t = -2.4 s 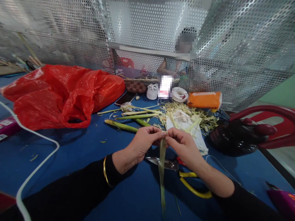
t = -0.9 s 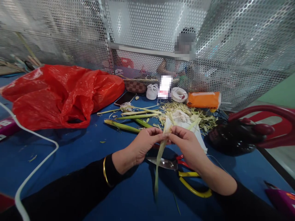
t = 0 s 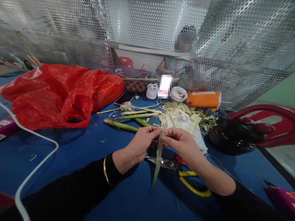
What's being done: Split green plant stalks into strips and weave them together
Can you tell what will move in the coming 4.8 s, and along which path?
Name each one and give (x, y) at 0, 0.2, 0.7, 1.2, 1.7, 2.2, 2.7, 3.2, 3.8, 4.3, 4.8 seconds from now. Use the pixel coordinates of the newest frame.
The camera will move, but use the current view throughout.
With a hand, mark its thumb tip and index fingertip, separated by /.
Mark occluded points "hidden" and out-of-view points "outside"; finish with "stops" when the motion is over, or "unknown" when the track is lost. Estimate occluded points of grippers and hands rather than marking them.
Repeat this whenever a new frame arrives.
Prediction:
split pale green stalk strips: (159, 150) (162, 149) (163, 148) (163, 145) (163, 142) (164, 141) (167, 140) (165, 139) stops
left hand: (164, 130)/(162, 133) (166, 129)/(164, 134) (166, 129)/(163, 133) (163, 128)/(159, 132) (159, 126)/(157, 130) (158, 123)/(156, 129) (163, 132)/(163, 136) (162, 129)/(162, 133) (160, 128)/(160, 132) (164, 129)/(161, 133) (164, 131)/(162, 135)

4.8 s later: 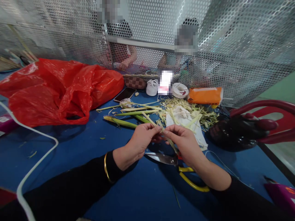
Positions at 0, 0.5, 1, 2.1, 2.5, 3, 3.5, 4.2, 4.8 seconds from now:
split pale green stalk strips: (165, 133) (163, 132) (162, 131) (163, 131) (161, 130) (156, 127) (176, 128) (188, 130) (178, 131)
left hand: (163, 128)/(162, 132) (160, 126)/(160, 130) (160, 126)/(159, 130) (156, 125)/(156, 128) (155, 123)/(155, 127) (152, 120)/(152, 124) (149, 115)/(145, 119) (180, 119)/(181, 119) (189, 135)/(186, 137)
right hand: (162, 130)/(164, 134) (162, 130)/(164, 133) (163, 131)/(165, 133) (164, 130)/(166, 134) (162, 133)/(164, 135) (167, 129)/(170, 134) (218, 118)/(217, 125) (196, 128)/(194, 131) (188, 116)/(179, 125)

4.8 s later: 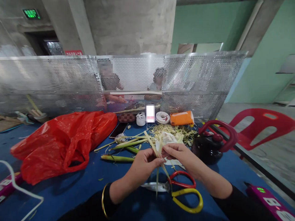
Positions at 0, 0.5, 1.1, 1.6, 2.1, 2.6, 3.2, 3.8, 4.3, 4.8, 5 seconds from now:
scissors with red and yellow handles: (169, 188) (169, 188) (169, 188) (169, 188) (169, 188) (173, 190) (181, 165) (172, 179) stops
split pale green stalk strips: (159, 158) (165, 169) (165, 171) (165, 168) (162, 166) (155, 165) (150, 163) (156, 165) (157, 167) stops
left hand: (167, 160)/(165, 162) (173, 179)/(170, 180) (169, 163)/(167, 167) (166, 161)/(164, 165) (157, 152)/(155, 157) (144, 149)/(145, 155) (141, 148)/(143, 154) (152, 159)/(154, 167) (151, 157)/(154, 162) (150, 158)/(149, 157) (150, 158)/(149, 159)
right hand: (163, 146)/(161, 153) (161, 147)/(163, 152) (161, 150)/(163, 153) (159, 153)/(163, 154) (175, 179)/(171, 175) (194, 199)/(167, 178) (184, 184)/(178, 158) (172, 196)/(167, 171) (175, 192)/(169, 171) stops

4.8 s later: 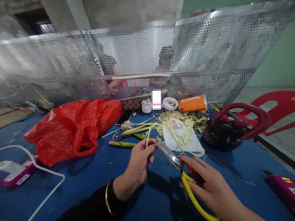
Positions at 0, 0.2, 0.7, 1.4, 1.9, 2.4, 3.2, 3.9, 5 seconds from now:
scissors with red and yellow handles: (181, 166) (182, 166) (182, 166) (182, 167) (182, 166) (183, 167) (184, 163) (176, 156) (178, 157)
split pale green stalk strips: (165, 153) (165, 155) (166, 154) (166, 154) (166, 155) (167, 156) (167, 158) (165, 167) (173, 170)
left hand: (158, 145)/(157, 144) (157, 145)/(156, 145) (159, 143)/(157, 145) (159, 143)/(157, 146) (161, 146)/(160, 148) (163, 148)/(161, 150) (153, 139)/(152, 143) (160, 146)/(158, 152) (170, 156)/(167, 158)
right hand: (186, 177)/(178, 158) (186, 177)/(179, 158) (189, 176)/(179, 157) (189, 176)/(179, 158) (186, 181)/(179, 158) (189, 179)/(181, 159) (191, 171)/(184, 157) (167, 168)/(169, 161) (174, 172)/(172, 173)

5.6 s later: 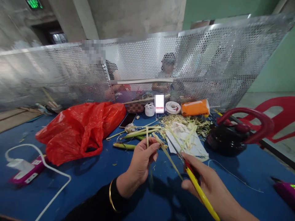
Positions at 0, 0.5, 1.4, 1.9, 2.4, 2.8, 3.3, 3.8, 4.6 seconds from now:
scissors with red and yellow handles: (185, 163) (181, 168) (182, 170) (182, 169) (170, 170) (168, 168) stops
split pale green stalk strips: (170, 159) (167, 155) (169, 158) (169, 158) (159, 155) (157, 140) (156, 137) (156, 132) (173, 146)
left hand: (161, 143)/(156, 143) (164, 146)/(157, 147) (165, 147)/(158, 149) (165, 147)/(159, 148) (151, 137)/(148, 137) (150, 126)/(147, 128) (153, 127)/(155, 129) (155, 128)/(155, 128) (168, 139)/(172, 149)
right hand: (180, 180)/(178, 156) (177, 180)/(175, 157) (180, 177)/(173, 160) (183, 174)/(175, 161) (178, 177)/(171, 167) (166, 161)/(168, 163) (158, 152)/(161, 156) (163, 145)/(165, 153) (191, 136)/(188, 140)

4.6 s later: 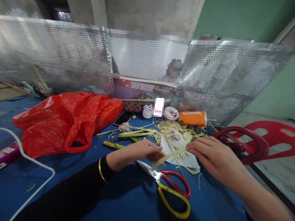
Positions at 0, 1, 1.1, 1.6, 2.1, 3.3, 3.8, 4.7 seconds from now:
split pale green stalk strips: (169, 156) (168, 147) (168, 147) (170, 150) (170, 157) (153, 153) (152, 152) (157, 163)
single pale green stalk strip: hidden hidden hidden hidden hidden (179, 137) (181, 138) (176, 164)
left hand: (165, 148)/(167, 159) (169, 148)/(169, 157) (170, 149)/(169, 157) (171, 153)/(171, 161) (174, 158)/(174, 166) (156, 143)/(159, 145) (156, 141)/(158, 144) (166, 155)/(167, 161)
right hand: (190, 149)/(186, 152) (177, 145)/(174, 143) (173, 145)/(170, 144) (174, 140)/(171, 141) (173, 143)/(173, 147) (179, 142)/(179, 145) (180, 136)/(182, 139) (175, 150)/(169, 147)

